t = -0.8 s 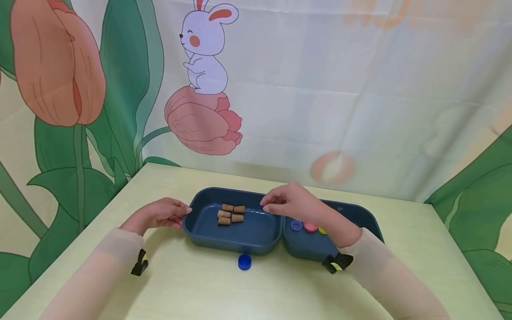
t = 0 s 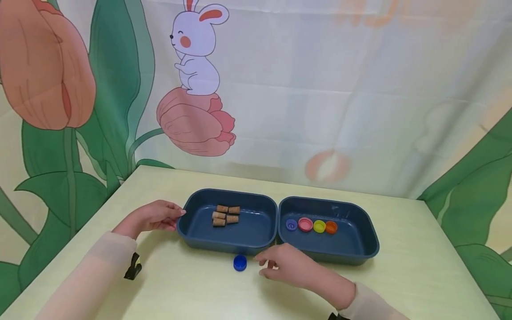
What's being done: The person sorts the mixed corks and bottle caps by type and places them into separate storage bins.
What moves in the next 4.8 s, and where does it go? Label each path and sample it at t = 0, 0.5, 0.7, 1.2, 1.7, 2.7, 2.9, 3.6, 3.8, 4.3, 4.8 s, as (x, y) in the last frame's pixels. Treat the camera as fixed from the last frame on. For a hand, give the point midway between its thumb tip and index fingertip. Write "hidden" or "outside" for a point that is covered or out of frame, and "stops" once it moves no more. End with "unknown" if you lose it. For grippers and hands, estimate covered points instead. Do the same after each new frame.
dark blue bottle cap: (240, 262) (240, 262) (240, 263) (238, 263) (240, 270) (242, 273) (249, 274) (285, 266) (296, 264) (315, 254) (330, 224)
right hand: (252, 255) (239, 257) (237, 255) (235, 252) (237, 257) (239, 263) (243, 265) (275, 258) (286, 255) (302, 246) (315, 221)

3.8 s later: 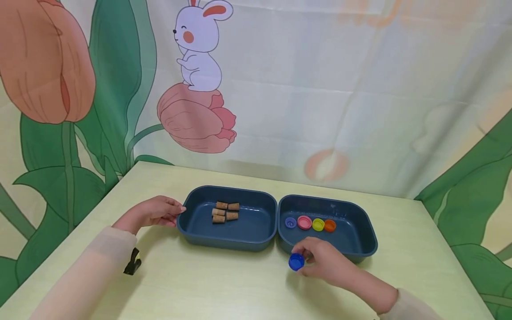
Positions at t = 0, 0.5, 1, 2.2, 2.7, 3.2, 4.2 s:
dark blue bottle cap: (296, 261) (314, 251) (330, 222) (337, 209) (336, 211) (339, 217) hidden
right hand: (285, 253) (301, 244) (315, 219) (323, 204) (322, 207) (326, 213) (329, 226)

